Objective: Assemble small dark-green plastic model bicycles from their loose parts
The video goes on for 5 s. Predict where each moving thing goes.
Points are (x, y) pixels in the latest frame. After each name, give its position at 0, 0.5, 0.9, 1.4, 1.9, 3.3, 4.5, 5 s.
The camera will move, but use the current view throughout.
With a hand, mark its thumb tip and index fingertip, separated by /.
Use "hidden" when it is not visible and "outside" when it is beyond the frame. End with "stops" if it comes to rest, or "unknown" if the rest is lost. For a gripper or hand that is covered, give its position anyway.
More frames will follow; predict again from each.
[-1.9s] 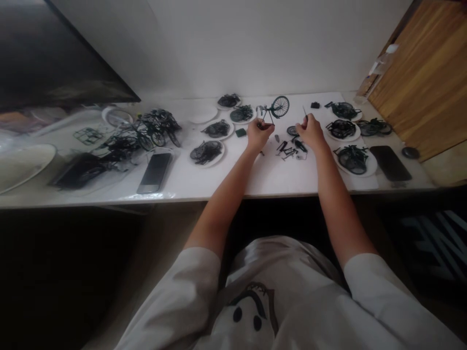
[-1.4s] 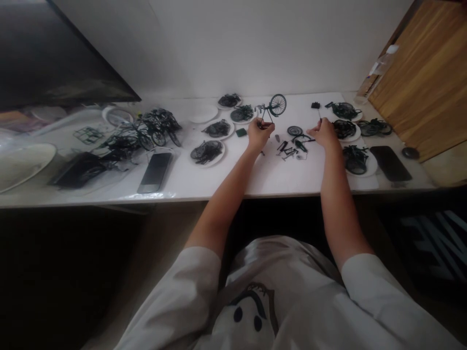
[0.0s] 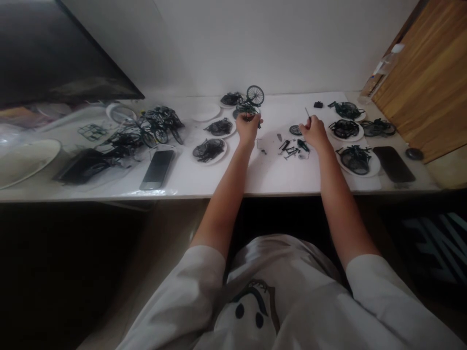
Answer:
partly assembled dark-green model bicycle: (250, 105) (253, 107) (258, 107) (254, 103) (251, 98) (253, 117) stops
small thin screwdriver: (309, 117) (303, 118) (313, 117) (324, 116) (314, 118) hidden (318, 133) (332, 135)
left hand: (262, 112)/(248, 117) (264, 114)/(251, 117) (267, 116)/(255, 117) (265, 117)/(254, 117) (260, 113)/(249, 110) (260, 132)/(250, 127) stops

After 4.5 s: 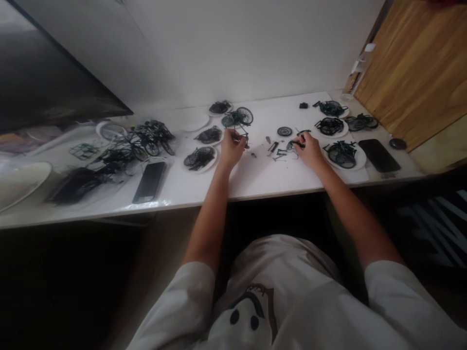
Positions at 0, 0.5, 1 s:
small thin screwdriver: (304, 132) (317, 133) (307, 132)
curved dark-green model mudguard: (298, 142) (300, 134) (301, 133)
right hand: (295, 145)/(295, 141) (307, 127)/(307, 132) (298, 144)/(304, 141)

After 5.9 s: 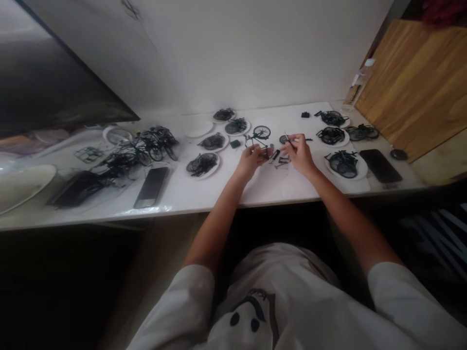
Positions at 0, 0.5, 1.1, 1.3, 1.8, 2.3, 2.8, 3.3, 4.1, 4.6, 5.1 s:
partly assembled dark-green model bicycle: (257, 140) (264, 144) (265, 146) (265, 147) (267, 147) (266, 146) stops
small thin screwdriver: (291, 143) (288, 146) (285, 149) stops
left hand: (262, 145)/(260, 148) (269, 151)/(271, 150) (268, 153)/(271, 151) (270, 153)/(271, 150) (271, 155)/(273, 150) (269, 155)/(272, 149) (270, 155)/(273, 149) (270, 154)/(271, 147) (272, 156)/(270, 146) stops
right hand: (284, 141)/(286, 138) (280, 145)/(282, 147) (280, 150)/(281, 154) (280, 150)/(281, 154) (278, 150)/(285, 159) (279, 152)/(281, 156) (279, 151)/(285, 158) (280, 150)/(285, 157) (280, 154)/(280, 154) stops

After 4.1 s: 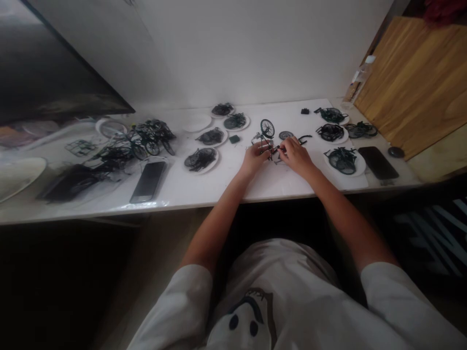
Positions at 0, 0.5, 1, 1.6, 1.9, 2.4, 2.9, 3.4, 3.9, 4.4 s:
small thin screwdriver: (280, 146) (281, 146) (281, 146) (281, 147) (280, 146) (296, 140) (297, 128) (293, 130) (297, 122) (301, 134)
right hand: (279, 150)/(280, 150) (281, 146)/(281, 150) (279, 148)/(280, 151) (279, 149)/(279, 151) (279, 148)/(279, 151) (292, 136)/(292, 142) (287, 136)/(293, 136) (289, 139)/(288, 138) (284, 134)/(290, 130) (282, 145)/(297, 143)

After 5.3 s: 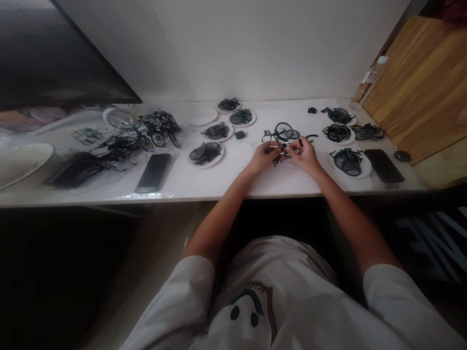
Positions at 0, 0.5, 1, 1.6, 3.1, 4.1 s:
small thin screwdriver: (300, 143) (295, 146) (298, 146) (298, 146) (290, 148) (290, 148)
right hand: (285, 147)/(297, 147) (281, 152)/(293, 153) (281, 154)/(296, 150) (279, 155)/(295, 150) (287, 148)/(284, 149) (285, 149)/(287, 153)

